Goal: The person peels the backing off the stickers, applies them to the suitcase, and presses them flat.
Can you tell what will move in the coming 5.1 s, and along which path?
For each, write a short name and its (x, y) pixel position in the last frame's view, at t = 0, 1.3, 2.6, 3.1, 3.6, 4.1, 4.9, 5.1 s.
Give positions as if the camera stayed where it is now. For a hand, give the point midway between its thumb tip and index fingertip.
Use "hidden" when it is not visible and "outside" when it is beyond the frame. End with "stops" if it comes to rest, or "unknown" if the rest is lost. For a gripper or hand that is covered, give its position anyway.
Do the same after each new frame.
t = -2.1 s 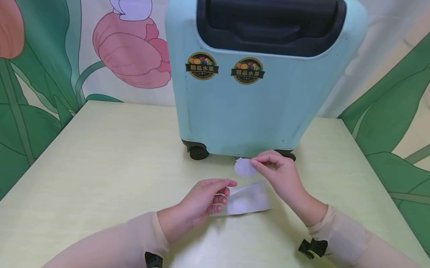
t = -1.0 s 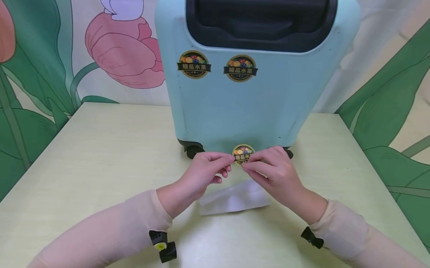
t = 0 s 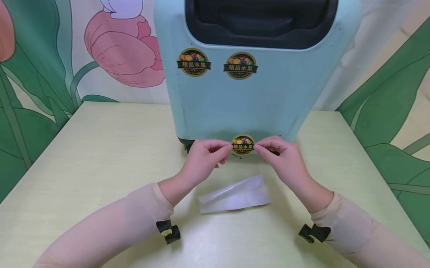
round black-and-gold fruit sticker: (243, 145) (260, 125) (284, 78) (284, 74) stops
left hand: (232, 148) (229, 133) (262, 62) (263, 63) unknown
right hand: (251, 147) (269, 130) (290, 89) (291, 85) (290, 83) stops

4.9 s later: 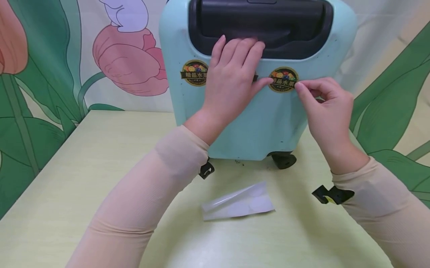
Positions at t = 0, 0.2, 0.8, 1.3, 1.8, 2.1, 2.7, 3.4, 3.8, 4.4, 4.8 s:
left hand: (264, 67) (264, 63) (272, 63) (268, 57) (269, 60) (276, 92) (279, 103) (279, 106) (278, 122) (282, 127) (286, 114)
right hand: (290, 89) (291, 88) (291, 88) (292, 88) (321, 28) (313, 28) (313, 29) (315, 29) (315, 30) (317, 29) (317, 24)

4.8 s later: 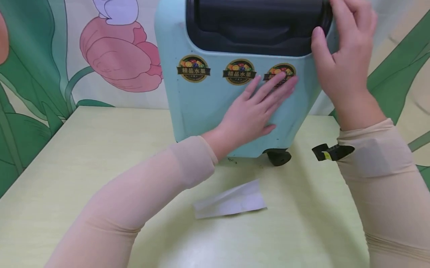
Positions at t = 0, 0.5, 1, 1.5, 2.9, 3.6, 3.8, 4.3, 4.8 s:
right hand: (313, 21) (313, 20) (313, 19) (313, 18) (315, 22) (315, 23) (315, 24) (308, 65) (270, 130)

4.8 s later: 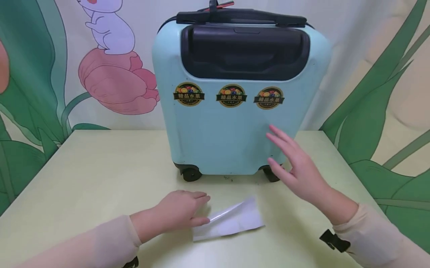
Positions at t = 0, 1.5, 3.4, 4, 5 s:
white sticker backing sheet: (230, 221) (229, 203) (244, 180) (231, 178) (200, 186)
round black-and-gold fruit sticker: hidden hidden (224, 201) (231, 206) (230, 190)
left hand: (209, 203) (211, 190) (230, 195) (223, 203) (227, 189)
right hand: (263, 145) (229, 184) (238, 166) (243, 175) (229, 192)

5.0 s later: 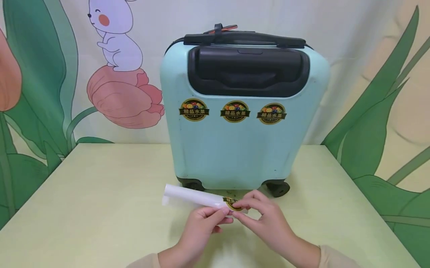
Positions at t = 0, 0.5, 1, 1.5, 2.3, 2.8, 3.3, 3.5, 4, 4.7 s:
white sticker backing sheet: (204, 199) (198, 198) (199, 198) (200, 199) (206, 194) (207, 197) (193, 224) (191, 228) (203, 217) (207, 221)
round black-and-gold fruit sticker: (233, 204) (234, 206) (233, 206) (235, 208) (236, 202) (239, 200) stops
left hand: (230, 203) (232, 201) (233, 201) (234, 205) (229, 205) (224, 211) (216, 212) (214, 213) (215, 212) (220, 207)
right hand: (232, 205) (231, 204) (233, 203) (235, 204) (239, 194) (242, 192) (245, 186) stops

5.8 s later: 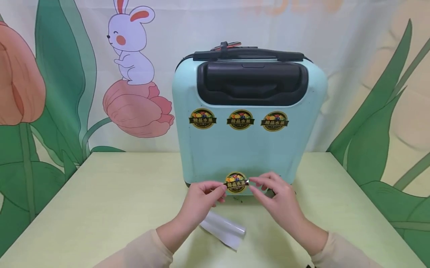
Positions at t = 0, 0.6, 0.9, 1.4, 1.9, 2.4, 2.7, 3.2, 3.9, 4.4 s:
round black-and-gold fruit sticker: (236, 182) (234, 179) (229, 174) (221, 164) (209, 153) (203, 147) (203, 144) stops
left hand: (227, 185) (224, 179) (219, 175) (197, 157) (178, 139) (182, 135) (184, 134) (188, 133) stops
right hand: (245, 181) (243, 177) (239, 176) (233, 167) (222, 156) (215, 149) (214, 147) stops

